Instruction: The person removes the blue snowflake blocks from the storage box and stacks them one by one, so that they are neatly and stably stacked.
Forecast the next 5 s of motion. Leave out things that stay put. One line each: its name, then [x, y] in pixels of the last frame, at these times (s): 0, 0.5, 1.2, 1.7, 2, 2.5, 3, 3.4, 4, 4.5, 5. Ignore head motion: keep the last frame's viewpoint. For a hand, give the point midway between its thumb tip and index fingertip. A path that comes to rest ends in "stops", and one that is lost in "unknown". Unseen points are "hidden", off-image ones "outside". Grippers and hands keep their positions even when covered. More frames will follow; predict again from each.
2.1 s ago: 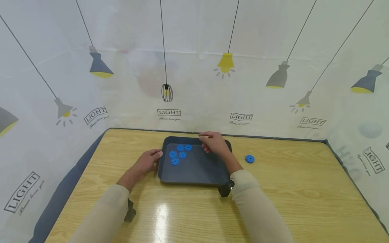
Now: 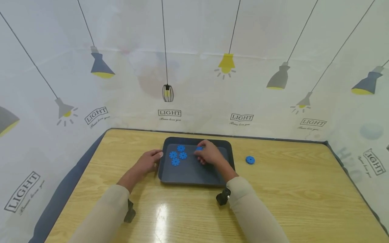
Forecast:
blue snowflake block: [199, 148] [216, 146] [247, 150] [254, 156] [251, 158] stops
right hand: [196, 148] [215, 144] [245, 147] [254, 153] [251, 153] [250, 154] [250, 155] [251, 152] [238, 134] [215, 133] [196, 143]

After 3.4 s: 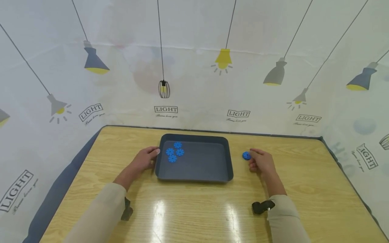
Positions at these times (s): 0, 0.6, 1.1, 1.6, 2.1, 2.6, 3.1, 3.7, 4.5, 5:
blue snowflake block: [180, 152] [180, 152] [180, 152] [180, 152] [180, 152] [180, 152] [179, 153] [182, 153] [196, 156] [221, 148]
right hand: [248, 149] [235, 130] [212, 130] [193, 140] [184, 145] [181, 148] [180, 151] [184, 152] [196, 152] [220, 145]

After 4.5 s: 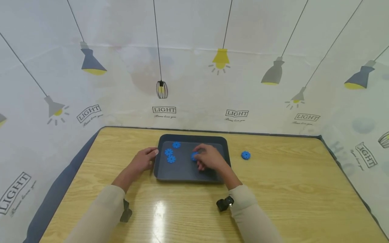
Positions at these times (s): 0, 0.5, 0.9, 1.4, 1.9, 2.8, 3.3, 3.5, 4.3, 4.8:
blue snowflake block: [194, 156] [220, 148] [238, 147] [247, 150] [245, 153] stops
right hand: [195, 153] [219, 145] [236, 143] [247, 147] [246, 149] [246, 150] [247, 145] [240, 138] [202, 133] [188, 139]

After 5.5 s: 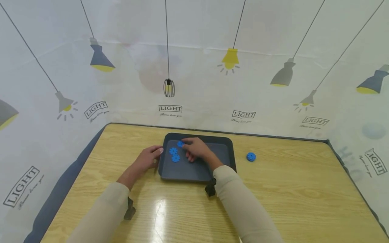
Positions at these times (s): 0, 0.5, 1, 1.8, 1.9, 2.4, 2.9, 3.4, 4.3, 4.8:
blue snowflake block: [181, 144] [182, 148] [182, 149] [190, 149] [193, 149] [214, 148] [236, 148] [254, 150] [252, 154] [251, 154]
right hand: [183, 143] [183, 145] [182, 147] [189, 147] [191, 147] [212, 145] [234, 145] [252, 147] [250, 150] [251, 151]

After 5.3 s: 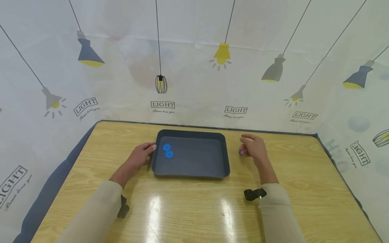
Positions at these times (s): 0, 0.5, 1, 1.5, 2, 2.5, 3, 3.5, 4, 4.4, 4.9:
blue snowflake block: [169, 154] [169, 154] [169, 154] [169, 154] [169, 154] [168, 155] [169, 155] [172, 153] [181, 151] [192, 146] [210, 142]
right hand: [239, 136] [215, 132] [193, 136] [179, 143] [172, 149] [171, 152] [171, 152] [175, 152] [180, 149] [190, 145] [209, 140]

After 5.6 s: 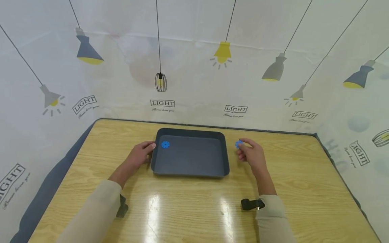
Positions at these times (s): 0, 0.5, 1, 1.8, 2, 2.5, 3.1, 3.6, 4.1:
right hand: [237, 140] [243, 143] [243, 145] [245, 142] [242, 136] [222, 130] [197, 132] [182, 136] [172, 141]

